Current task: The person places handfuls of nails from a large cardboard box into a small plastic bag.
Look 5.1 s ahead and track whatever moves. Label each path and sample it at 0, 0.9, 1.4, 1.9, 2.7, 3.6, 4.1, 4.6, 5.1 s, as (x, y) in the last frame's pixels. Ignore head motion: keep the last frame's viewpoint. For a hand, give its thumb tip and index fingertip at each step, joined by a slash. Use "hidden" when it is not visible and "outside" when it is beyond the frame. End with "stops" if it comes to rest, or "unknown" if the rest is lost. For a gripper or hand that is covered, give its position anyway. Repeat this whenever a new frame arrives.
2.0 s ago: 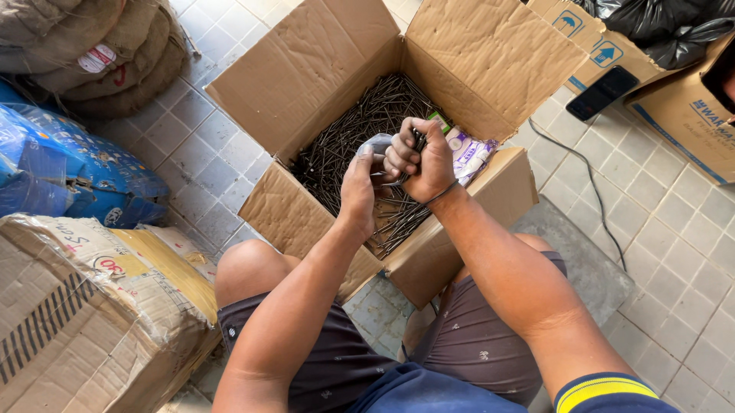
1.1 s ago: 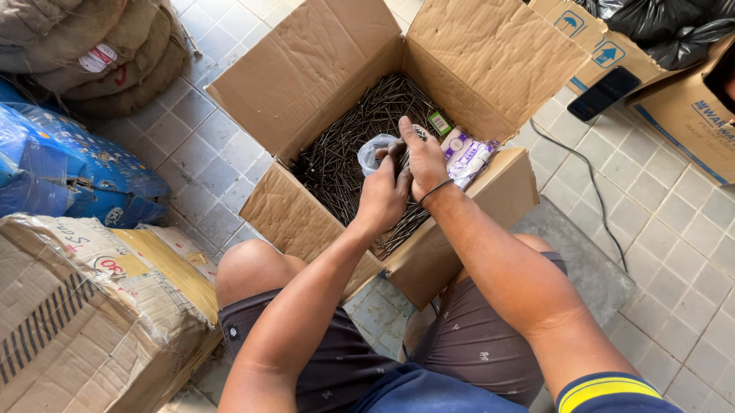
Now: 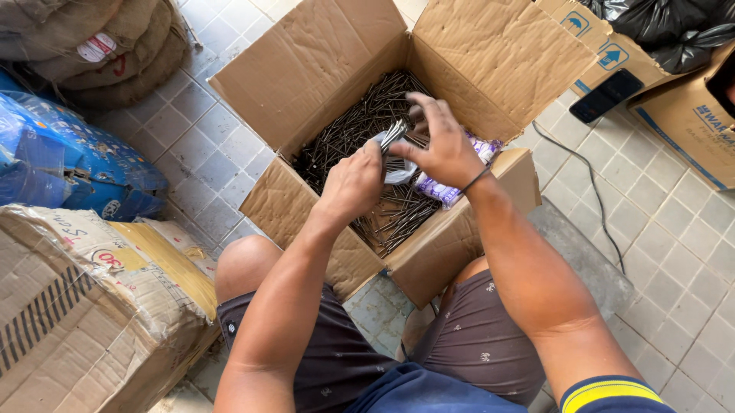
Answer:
handful of nails: (388, 138) (388, 147) (388, 155) hidden hidden hidden hidden hidden hidden
left hand: (378, 166)/(375, 162) (384, 149)/(375, 144) (372, 159)/(369, 162) (374, 157)/(367, 157) (370, 152)/(368, 146) (368, 154)/(360, 150) (366, 151)/(357, 141) (373, 149)/(365, 141) (358, 134)/(347, 129)
right hand: (391, 142)/(399, 110) (395, 152)/(398, 155) (388, 161)/(393, 158) (394, 161)/(397, 166) (416, 143)/(413, 151) (399, 168)/(398, 162) (396, 210)/(397, 216) (397, 222)/(400, 223) (382, 212)/(388, 211)

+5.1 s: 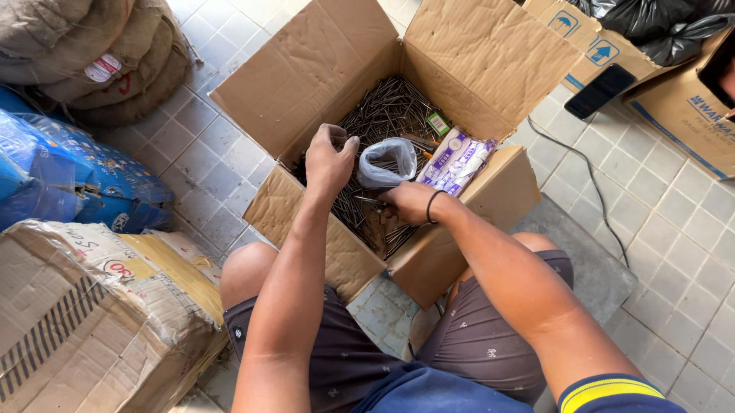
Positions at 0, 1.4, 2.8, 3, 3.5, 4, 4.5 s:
small clear plastic bag: (387, 163) (387, 163) (387, 163) (387, 163) (387, 163) (387, 163) (375, 172)
handful of nails: (378, 203) (373, 186) (390, 165) (381, 168) (386, 161) (408, 147) (375, 159)
left hand: (354, 137)/(343, 134) (372, 132)/(387, 139) (353, 154)/(377, 153) (353, 148)/(375, 149) (370, 144)/(381, 150) (386, 164)/(364, 168) (374, 168)/(364, 161)
right hand: (381, 213)/(387, 211) (354, 196)/(357, 193) (405, 118)/(383, 140) (403, 125)/(375, 138) (377, 130)/(376, 121) (405, 141)/(408, 115) (387, 161)/(360, 145)

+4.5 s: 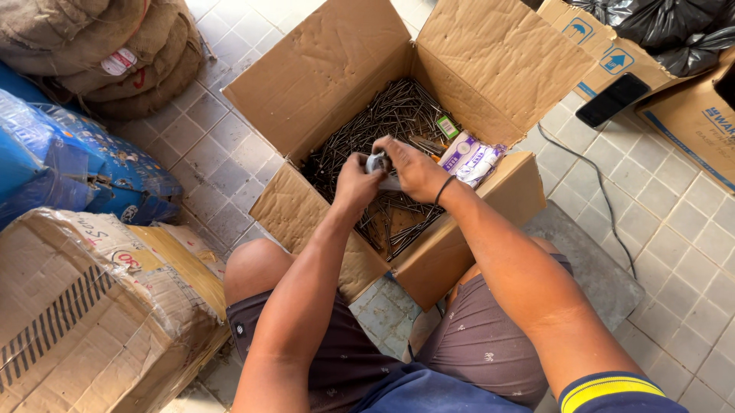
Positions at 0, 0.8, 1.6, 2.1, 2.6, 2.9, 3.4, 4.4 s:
small clear plastic bag: (385, 173) (382, 166) (385, 168) (384, 164) (395, 173) (397, 172) (392, 161) (396, 150)
left hand: (384, 170)/(374, 162) (375, 161)/(371, 160) (380, 158)/(376, 154) (374, 151)/(371, 148) (383, 162)/(379, 162) (383, 157)/(384, 164) (376, 147)/(377, 146) (377, 131)/(383, 140)
right hand: (397, 163)/(371, 146) (396, 169)/(387, 161) (398, 165)/(397, 172) (397, 160)/(393, 166) (413, 173)/(411, 166) (418, 167)/(423, 153) (409, 155)/(410, 146) (416, 128)/(421, 122)

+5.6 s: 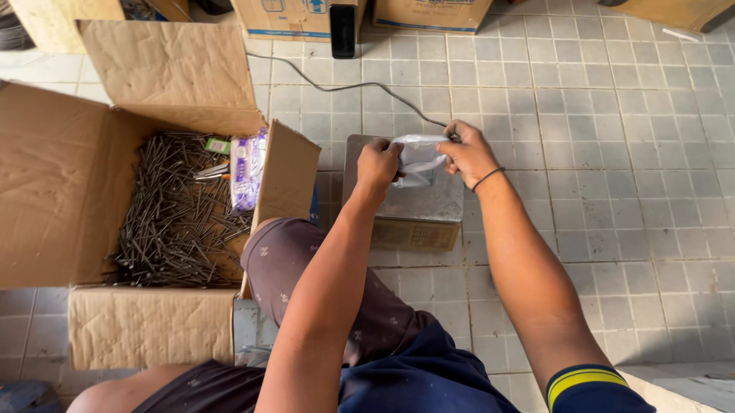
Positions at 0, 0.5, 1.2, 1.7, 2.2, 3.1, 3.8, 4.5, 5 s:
small clear plastic bag: (417, 159) (420, 185) (427, 194) (423, 201) (391, 158) (219, 217) (211, 254) (214, 261) (209, 256)
left hand: (399, 146)/(400, 153) (409, 173)/(402, 177) (424, 193)/(403, 195) (414, 200)/(407, 194) (366, 150)/(373, 157) (197, 216)/(210, 221) (185, 256)/(170, 258) (190, 247)/(191, 251) (182, 244)/(184, 248)
right hand: (436, 147)/(442, 138) (445, 176)/(447, 171) (431, 195)/(450, 184) (442, 191)/(440, 192) (402, 136)/(412, 134) (217, 202)/(232, 198) (224, 200)/(231, 192) (237, 210)/(238, 205) (218, 186)/(223, 182)

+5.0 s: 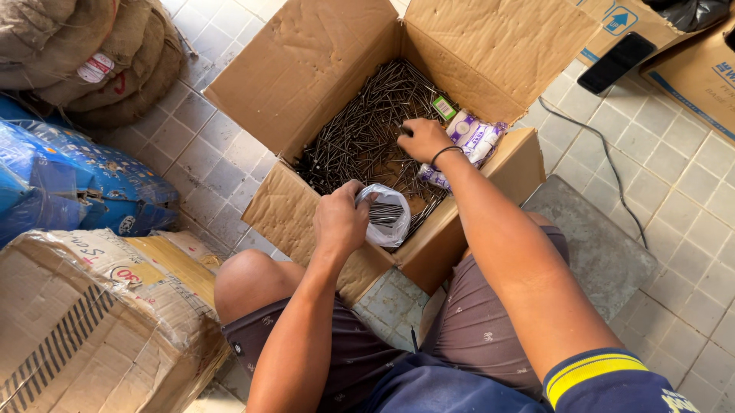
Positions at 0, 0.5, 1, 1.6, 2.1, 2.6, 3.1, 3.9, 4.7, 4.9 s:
handful of nails: (405, 131) (396, 136) (397, 135) (384, 131) (392, 121) (381, 144) (385, 151) (384, 138) (425, 123) (427, 128)
left hand: (372, 194)/(367, 196) (375, 192)/(368, 193) (377, 194)/(373, 193) (373, 179)/(372, 179) (373, 180)/(371, 177) (350, 125)/(358, 101) (375, 132)/(386, 108) (372, 130)/(368, 97) (369, 130)/(373, 127) (417, 150)/(406, 136)
right hand: (402, 137)/(402, 133) (401, 135)/(393, 126) (398, 148)/(396, 141) (388, 138)/(390, 142) (385, 122)/(382, 123) (366, 150)/(373, 158) (373, 167)/(373, 157) (371, 144)/(372, 146) (422, 85)/(420, 111) (425, 84)/(420, 102)

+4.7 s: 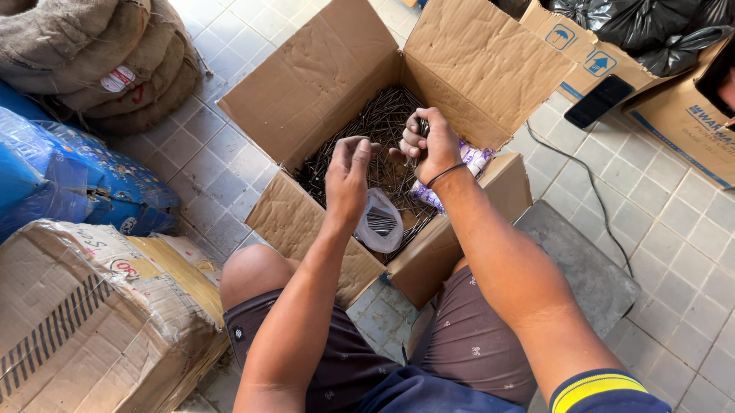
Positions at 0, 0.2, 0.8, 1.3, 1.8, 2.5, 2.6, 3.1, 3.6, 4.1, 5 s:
small clear plastic bag: (379, 223) (379, 223) (379, 223) (379, 223) (379, 223) (379, 223) (379, 223) (371, 216) (384, 188) (372, 185) (370, 182)
handful of nails: (418, 140) (419, 143) (409, 148) (390, 158) (361, 161) (384, 167) (395, 178) (375, 203) (395, 162) (383, 172) hidden
left hand: (366, 141)/(370, 140) (409, 162)/(400, 150) (404, 163)/(396, 162) (396, 160)/(391, 159) (360, 173)/(348, 181) (365, 187)/(352, 194) (375, 208)/(351, 209) (365, 201)/(364, 200) (382, 163)/(382, 161) (369, 157)/(370, 157) (367, 161)/(371, 159)
right hand: (416, 106)/(413, 128) (418, 105)/(414, 120) (423, 106)/(413, 118) (400, 113)/(394, 123) (363, 167)/(356, 144) (374, 176)/(379, 183) (380, 190)/(388, 201) (362, 209)/(364, 204) (381, 168)/(385, 165) (373, 177)/(376, 176) (380, 185)/(379, 182)

